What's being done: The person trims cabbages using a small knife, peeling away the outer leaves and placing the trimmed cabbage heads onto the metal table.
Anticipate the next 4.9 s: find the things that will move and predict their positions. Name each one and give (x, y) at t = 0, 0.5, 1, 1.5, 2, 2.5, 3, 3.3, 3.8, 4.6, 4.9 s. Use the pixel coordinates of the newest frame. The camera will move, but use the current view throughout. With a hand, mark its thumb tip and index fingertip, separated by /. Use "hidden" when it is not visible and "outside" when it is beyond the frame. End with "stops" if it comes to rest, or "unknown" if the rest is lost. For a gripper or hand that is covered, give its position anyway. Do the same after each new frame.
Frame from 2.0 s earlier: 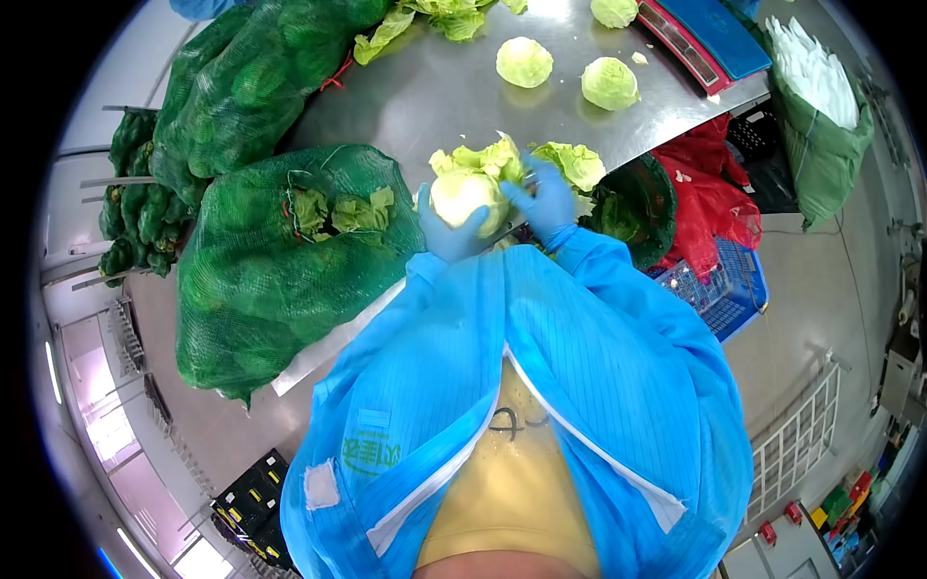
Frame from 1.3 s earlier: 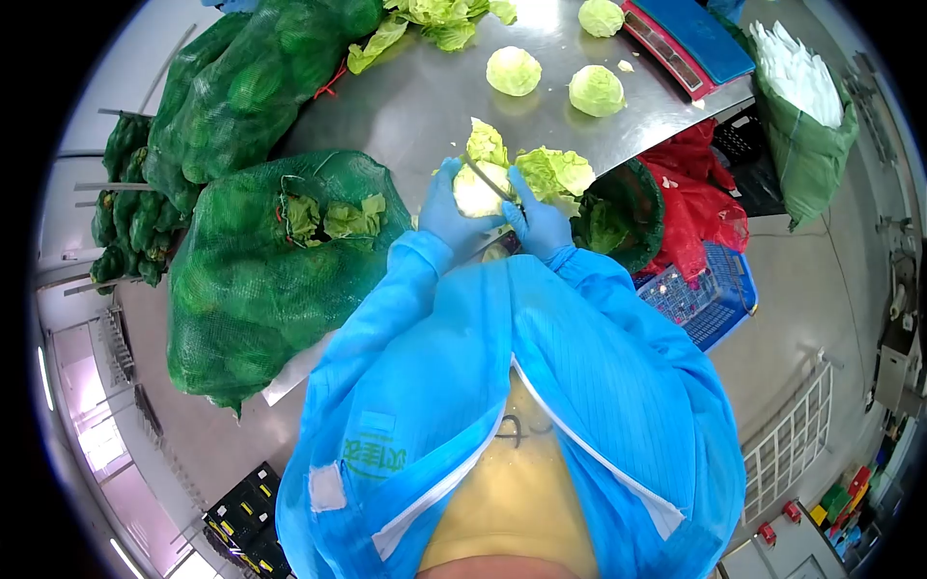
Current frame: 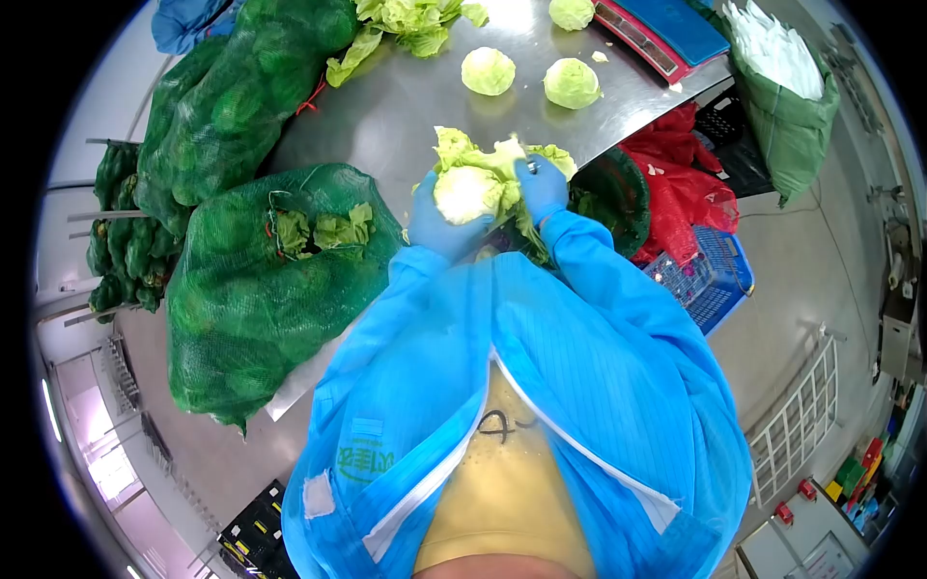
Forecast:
pale green cabbage: (468, 194) (437, 201) (421, 212) (439, 225) (413, 242) (456, 211) (463, 212) (472, 211) (470, 214) (454, 212) (453, 214)
small knife: (526, 156) (525, 160) (466, 180) (500, 169) (475, 218) (506, 182) (476, 202) (484, 197) (494, 181) (496, 175) (517, 177)
pile of loose cabbage leaves: (550, 162) (550, 162) (550, 162) (550, 173) (491, 178) (540, 152) stops
left hand: (491, 219)/(436, 173) (440, 216)/(405, 188) (427, 221)/(400, 206) (439, 258)/(413, 195) (402, 242)/(408, 236) (476, 241)/(431, 186) (481, 242)/(435, 190) (490, 240)/(444, 193) (491, 242)/(442, 199) (478, 239)/(425, 195) (476, 244)/(420, 202)
right hand: (515, 163)/(522, 164) (504, 173)/(525, 148) (468, 213)/(474, 191) (495, 192)/(502, 169) (456, 229)/(462, 217) (506, 204)/(513, 171) (489, 218)/(495, 183) (496, 214)/(500, 183) (492, 199)/(501, 181) (479, 185)/(482, 190) (506, 186)/(512, 188)

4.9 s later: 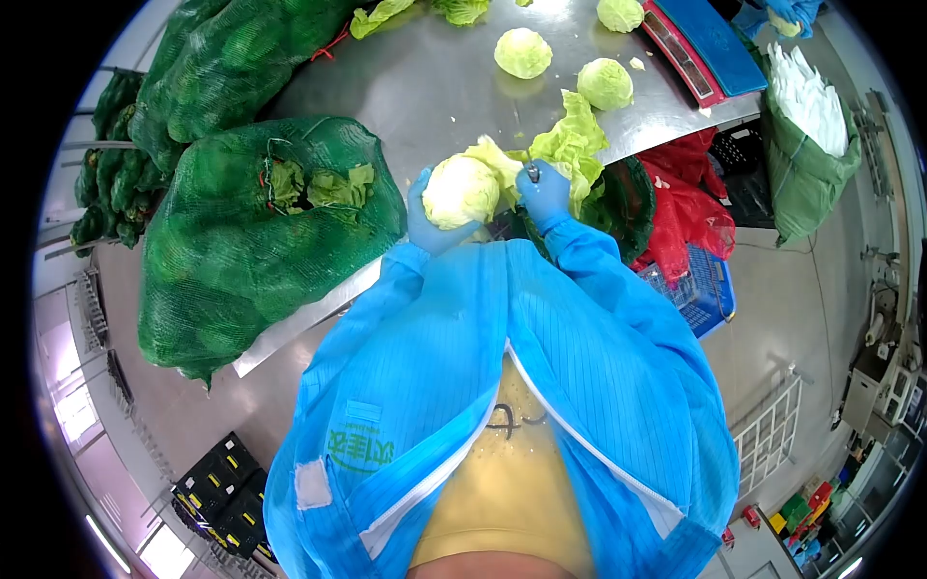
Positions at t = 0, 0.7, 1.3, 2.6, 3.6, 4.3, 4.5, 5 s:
pale green cabbage: (461, 193) (450, 190) (456, 183) (472, 178) (473, 180) (442, 185) (441, 186) (442, 157)
small knife: (532, 166) (476, 163) (555, 180) (498, 158) (483, 165) (480, 182) (486, 192) (575, 204)
left hand: (478, 227)/(428, 174) (465, 219)/(419, 172) (471, 209)/(420, 166) (494, 207)/(439, 162) (491, 210)/(446, 163) (457, 205)/(404, 178) (433, 193)/(406, 178) (423, 164)/(415, 150)
right hand: (519, 174)/(524, 177) (470, 192)/(472, 165) (528, 182)/(530, 177) (497, 181)/(502, 163) (485, 194)/(488, 182) (477, 214)/(490, 181) (486, 210)/(495, 191) (556, 227)/(568, 217)

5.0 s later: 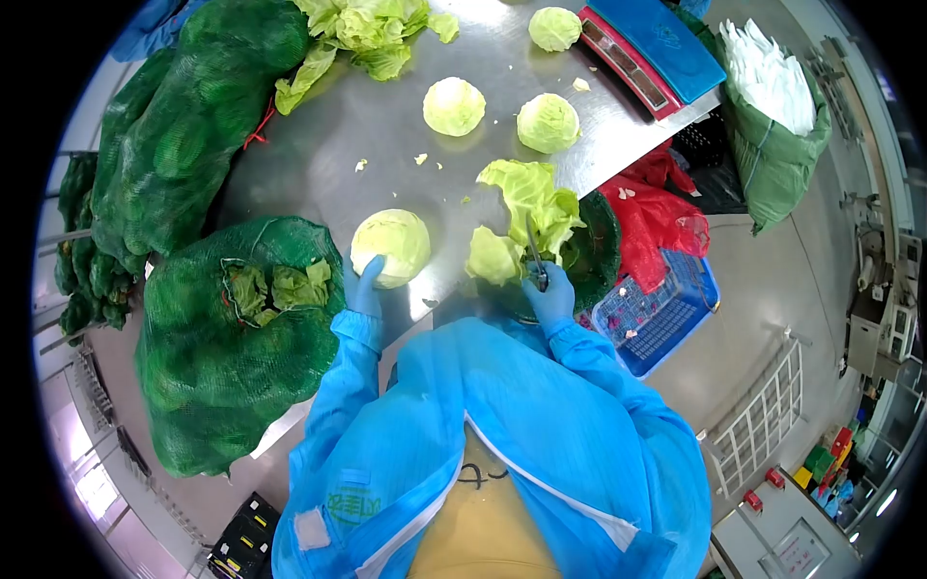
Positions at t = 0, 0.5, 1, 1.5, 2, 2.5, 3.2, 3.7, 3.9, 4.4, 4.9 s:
pale green cabbage: (391, 246) (377, 229) (379, 228) (379, 227) (377, 225) (361, 208) (365, 214) (368, 215) (362, 222) stops
pale green cabbage: (547, 123) (547, 123) (546, 123) (547, 126) (546, 126) (545, 125) (546, 126) (546, 121) (543, 123) (446, 211) (394, 258)
small knife: (536, 256) (601, 114) (584, 97) (592, 109) (589, 108) (591, 109) (596, 108) (603, 115) (582, 126) (496, 174) (461, 216)
left hand: (374, 259)/(364, 237) (373, 235)/(337, 222) (375, 232)/(336, 223) (375, 230)/(338, 223) (374, 227)/(334, 224) (371, 229)/(329, 230) (373, 235)/(328, 234) (374, 239)/(329, 236) (369, 244)/(321, 240) (412, 241)/(377, 207) (348, 275)/(361, 228)
right hand: (521, 285)/(532, 271) (562, 130)/(587, 126) (552, 115)/(574, 112) (571, 142)/(573, 116) (559, 132)/(570, 112) (568, 132)/(571, 116) (580, 114)/(575, 123) (580, 108)/(586, 117) (545, 110)/(556, 121) (474, 198)/(477, 202) (445, 244)/(435, 235)

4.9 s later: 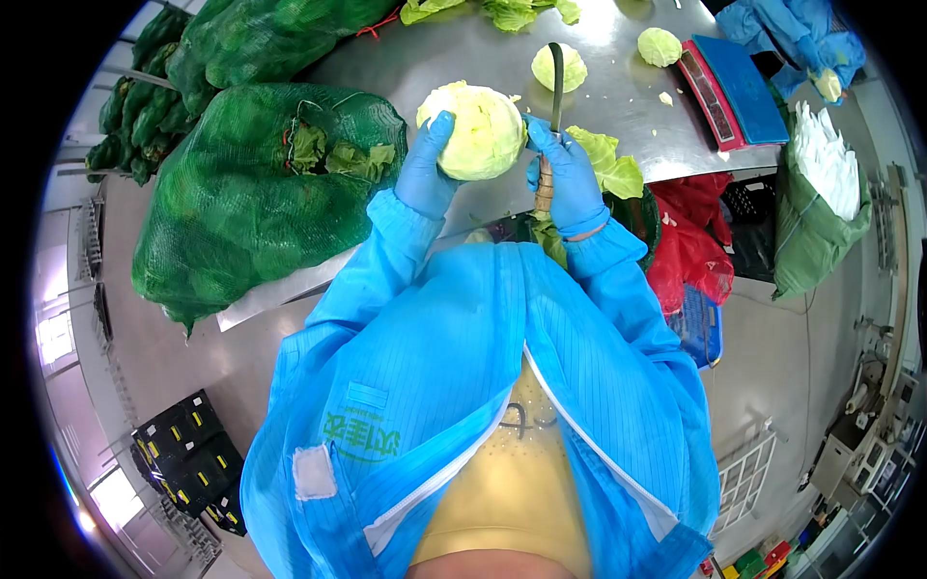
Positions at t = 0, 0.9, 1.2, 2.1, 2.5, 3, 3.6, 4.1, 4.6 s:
pale green cabbage: (479, 135) (488, 148) (507, 155) (518, 182) (520, 181) (527, 186) (523, 186) (526, 186) (531, 187)
small knife: (556, 116) (555, 139) (565, 140) (529, 180) (530, 175) (550, 182) (535, 174) (535, 176) (551, 179)
left hand: (444, 116)/(463, 100) (439, 126)/(496, 123) (460, 135)/(506, 133) (526, 215)/(508, 151) (527, 215)/(507, 150) (529, 218)/(513, 153) (523, 217)/(513, 151) (526, 219)/(515, 151) (531, 219)/(519, 153)
right hand: (536, 128)/(525, 127) (541, 149)/(533, 162) (548, 163)/(531, 157) (539, 196)/(544, 165) (539, 193)/(544, 165) (555, 182)/(557, 165) (543, 194)/(551, 170) (543, 197)/(551, 175) (555, 188)/(554, 185)

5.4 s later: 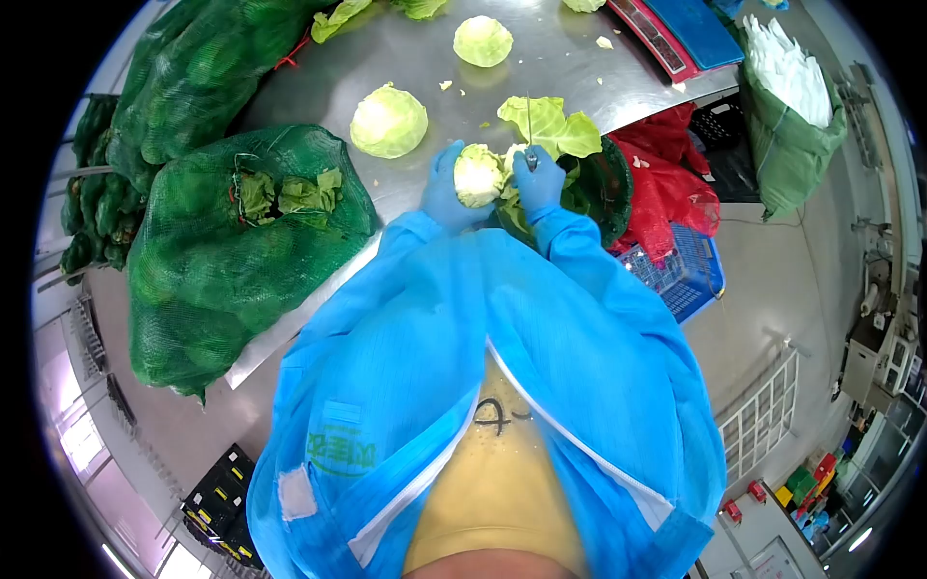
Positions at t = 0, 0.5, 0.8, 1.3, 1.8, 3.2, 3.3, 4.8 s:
pale green cabbage: (478, 175) (469, 172) (467, 174) (469, 180) (469, 182) (462, 186) (461, 177) (464, 177)
small knife: (530, 142) (515, 163) (500, 153) (475, 138) (521, 120) (568, 165) (571, 171) (524, 170)
left hand: (489, 205)/(461, 144) (484, 203)/(446, 146) (488, 205)/(448, 147) (473, 215)/(454, 145) (469, 214)/(453, 143) (474, 215)/(452, 158) (473, 206)/(441, 153) (477, 207)/(438, 148)
right hand: (515, 155)/(522, 154) (499, 179)/(513, 152) (481, 175)/(496, 166) (478, 167)/(474, 134) (500, 136)/(505, 135) (544, 176)/(553, 185) (552, 184)/(562, 192) (501, 184)/(512, 163)

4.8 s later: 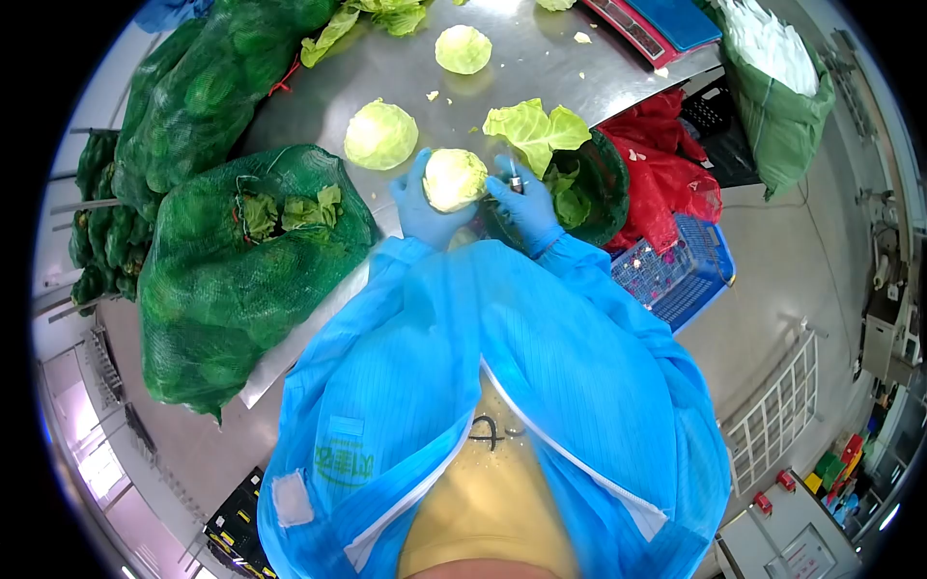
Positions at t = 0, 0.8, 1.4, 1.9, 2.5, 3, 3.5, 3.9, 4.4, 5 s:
pale green cabbage: (455, 179) (458, 184) (452, 182) (457, 180) (446, 167) (442, 166) (439, 166) (439, 169) (434, 169) (472, 160)
small knife: (513, 168) (485, 161) (467, 176) (493, 163) (569, 138) (531, 163) (512, 149) (510, 163) (510, 150) (528, 150)
left hand: (470, 208)/(426, 153) (480, 214)/(445, 157) (472, 211)/(437, 157) (477, 213)/(440, 147) (473, 201)/(410, 133) (466, 195)/(401, 144) (465, 188)/(397, 148) (465, 189)/(402, 149) (458, 191)/(396, 148) (461, 220)/(436, 171)
right hand: (491, 183)/(501, 163) (483, 196)/(490, 169) (480, 194)/(483, 179) (490, 193)/(493, 176) (523, 166)/(528, 154) (498, 190)/(500, 173) (477, 188)/(483, 181) (478, 184)/(483, 183) (476, 184)/(479, 184) (504, 170)/(501, 143)

